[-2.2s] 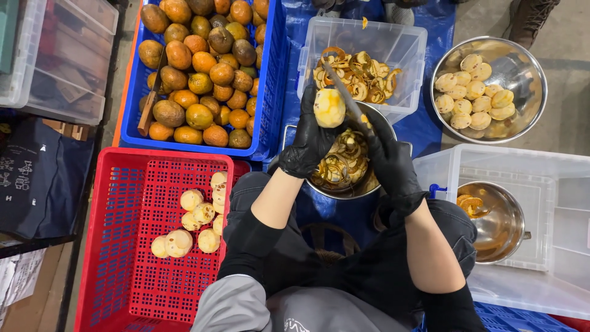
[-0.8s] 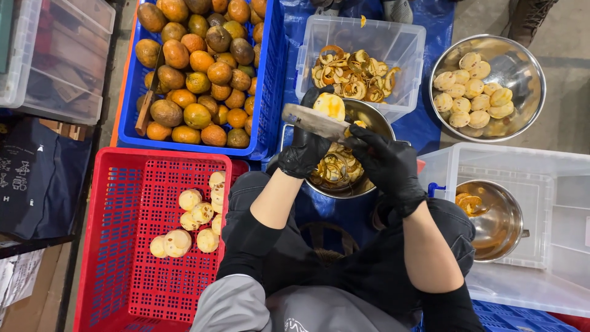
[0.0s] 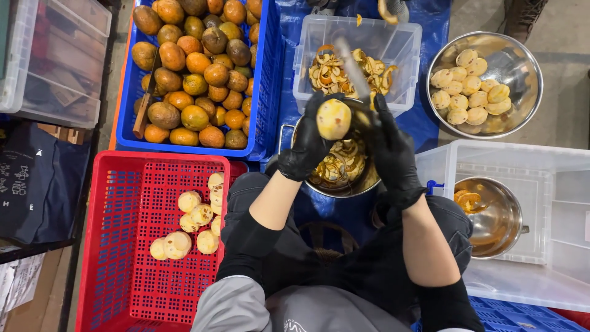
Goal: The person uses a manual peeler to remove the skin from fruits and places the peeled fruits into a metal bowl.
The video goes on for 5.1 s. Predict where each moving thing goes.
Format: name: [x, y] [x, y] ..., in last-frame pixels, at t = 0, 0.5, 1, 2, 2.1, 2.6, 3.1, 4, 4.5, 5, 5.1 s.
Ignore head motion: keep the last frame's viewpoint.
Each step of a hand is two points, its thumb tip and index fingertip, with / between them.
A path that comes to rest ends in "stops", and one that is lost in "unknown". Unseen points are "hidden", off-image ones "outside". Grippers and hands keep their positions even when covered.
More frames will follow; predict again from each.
knife with red handle: [361, 88] [353, 112] [345, 105] [342, 117] [333, 123] [330, 119] [338, 121] [340, 118] [343, 119] [341, 123] [340, 117]
pale peeled fruit: [334, 119] [324, 107] [326, 106] [329, 104] [329, 101] [328, 101] [324, 102] [333, 110] [330, 110] [329, 111] [335, 117]
left hand: [319, 94]/[337, 95] [306, 83]/[331, 86] [312, 87]/[330, 87] [315, 90]/[326, 86] [315, 91]/[326, 87] [312, 97]/[323, 90] [304, 97]/[320, 88] [316, 100]/[330, 91] [320, 105]/[334, 87] [312, 96]/[328, 89] [324, 101]/[336, 94]
right hand: [366, 128]/[370, 100] [358, 132]/[361, 117] [360, 135]/[358, 115] [353, 141]/[364, 113] [346, 148]/[356, 124] [344, 141]/[354, 116] [354, 144]/[360, 121] [357, 145]/[363, 117] [360, 145]/[368, 112] [360, 148]/[362, 123] [359, 145]/[360, 121]

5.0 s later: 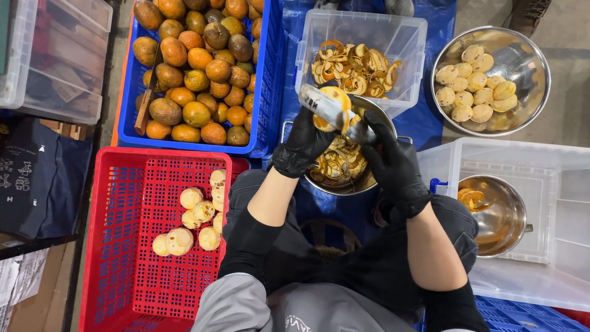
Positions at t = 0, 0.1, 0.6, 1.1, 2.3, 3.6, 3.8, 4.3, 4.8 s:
knife with red handle: [345, 121] [343, 114] [360, 94] [342, 115] [349, 108] [352, 108] [376, 84] [360, 104] [373, 101]
pale peeled fruit: [332, 108] [338, 114] [336, 108] [333, 106] [345, 121] [349, 130] [344, 119] [203, 144] hidden
left hand: [315, 93]/[332, 85] [327, 99]/[340, 91] [324, 88]/[344, 89] [317, 88]/[336, 88] [337, 100]/[344, 92] [353, 111]/[359, 103] [340, 98]/[348, 88] [216, 143]/[197, 133] [202, 134]/[196, 129]
right hand: [364, 146]/[366, 121] [362, 143]/[364, 119] [374, 126]/[374, 104] [357, 141]/[363, 114] [361, 142]/[361, 113] [364, 136]/[367, 113] [380, 125]/[386, 95] [357, 131]/[363, 106] [369, 131]/[377, 101]

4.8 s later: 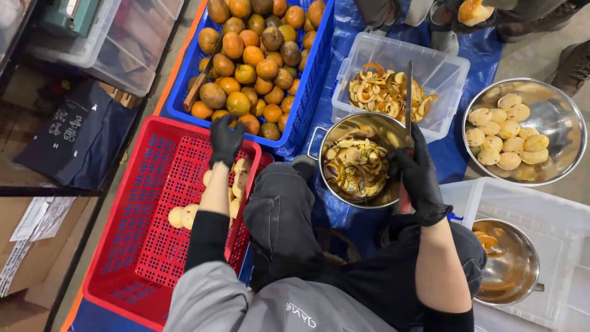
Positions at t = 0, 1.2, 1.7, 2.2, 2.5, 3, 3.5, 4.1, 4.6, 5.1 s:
knife with red handle: [408, 124] [409, 119] [397, 121] [379, 136] [378, 130] [388, 129] [410, 112] [400, 118] [374, 126] [378, 122]
orange-skinned round fruit: [267, 68] [309, 82] [383, 110] [374, 110] [381, 117] [369, 118] [377, 123] [374, 115] [371, 109] [371, 116]
left hand: [240, 124]/[236, 118] [293, 65]/[306, 70] [368, 85]/[385, 91] [359, 89]/[376, 91] [366, 96]/[381, 98] [361, 91]/[377, 94] [370, 100]/[385, 104] [362, 94]/[376, 98] [355, 99]/[373, 98] [355, 100]/[369, 98]
right hand: [398, 151]/[412, 125] [399, 144]/[410, 125] [397, 159]/[409, 136] [391, 166]/[399, 145] [388, 155]/[399, 136] [398, 157]/[411, 130] [412, 146]/[417, 119] [407, 153]/[411, 124] [383, 155]/[383, 137] [388, 152]/[392, 137]

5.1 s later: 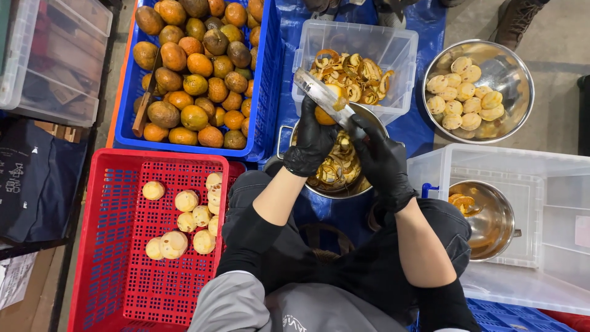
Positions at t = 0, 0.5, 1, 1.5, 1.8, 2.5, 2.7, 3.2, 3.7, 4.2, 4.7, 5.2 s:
knife with red handle: [337, 110] [343, 110] [342, 113] [345, 110] [345, 113] [346, 108] [345, 111] [349, 114] [347, 116] [346, 114] [347, 117] [355, 103]
orange-skinned round fruit: [330, 104] [324, 98] [315, 96] [319, 93] [319, 95] [312, 87] [316, 94] [321, 101] [319, 100] [316, 96] [314, 99] [342, 130]
left hand: [311, 91]/[325, 86] [316, 89]/[323, 80] [302, 85]/[316, 78] [313, 90]/[320, 80] [310, 89]/[322, 83] [302, 82]/[311, 76] [296, 84]/[317, 81] [304, 89]/[319, 82] [297, 100]/[299, 87] [294, 88]/[309, 79] [298, 101]/[307, 90] [340, 112]/[347, 100]
right hand: [353, 139]/[354, 123] [361, 142]/[363, 126] [360, 143]/[364, 127] [365, 143]/[367, 125] [362, 142]/[365, 127] [368, 141]/[370, 125] [366, 143]/[369, 127] [367, 145]/[369, 128] [365, 146]/[369, 129] [362, 143]/[369, 131] [364, 142]/[370, 128] [371, 138]/[371, 116]

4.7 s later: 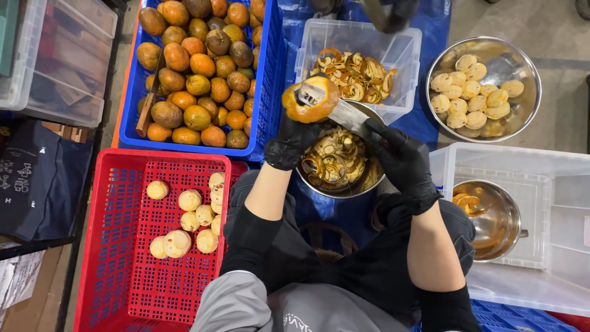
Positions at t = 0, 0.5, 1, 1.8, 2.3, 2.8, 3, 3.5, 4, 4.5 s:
knife with red handle: [348, 115] [356, 101] [378, 106] [336, 115] [344, 118] [346, 116] [347, 118] [347, 122] [343, 116] [337, 106]
orange-skinned round fruit: [315, 98] [343, 128] [330, 98] [335, 98] [328, 100] [337, 112] [342, 104] [339, 112] [336, 111] [335, 100]
left hand: [299, 100]/[309, 89] [342, 110]/[348, 98] [328, 90]/[330, 80] [308, 89]/[316, 83] [314, 88]/[323, 81] [327, 101]/[338, 92] [321, 100]/[333, 90] [322, 98]/[338, 89] [321, 104]/[334, 92] [306, 82]/[330, 73]
right hand: [365, 141]/[371, 126] [372, 137]/[372, 114] [386, 135]/[400, 104] [358, 139]/[359, 127] [371, 141]/[371, 126] [368, 141]/[369, 127] [368, 143]/[370, 128] [367, 144]/[371, 133] [369, 141]/[371, 123] [360, 128]/[362, 112]

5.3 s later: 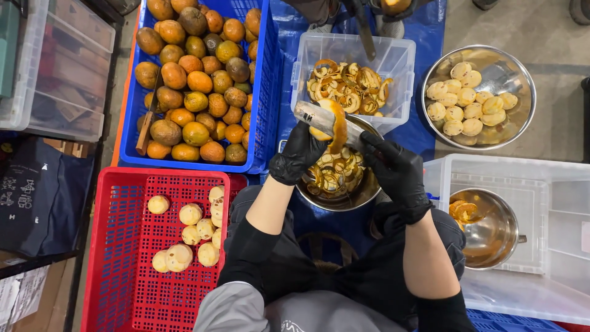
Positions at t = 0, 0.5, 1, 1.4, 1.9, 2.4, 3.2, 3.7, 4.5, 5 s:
orange-skinned round fruit: [326, 120] [328, 124] [327, 117] [326, 123] [325, 114] [322, 123] [314, 114] [322, 124] [316, 122] [317, 119]
left hand: [315, 111]/[329, 103] [311, 112]/[320, 104] [315, 111]/[325, 104] [311, 106]/[323, 108] [309, 103]/[326, 101] [313, 106]/[327, 106] [299, 99]/[315, 96] [310, 114]/[324, 106] [303, 103]/[318, 100] [297, 100]/[310, 100]
right hand: [363, 154]/[366, 135] [360, 154]/[359, 138] [358, 155]/[360, 141] [359, 155]/[361, 139] [362, 153]/[363, 140] [368, 156]/[368, 139] [363, 154]/[363, 139] [363, 154]/[363, 140] [364, 157]/[363, 142] [364, 158]/[367, 148]

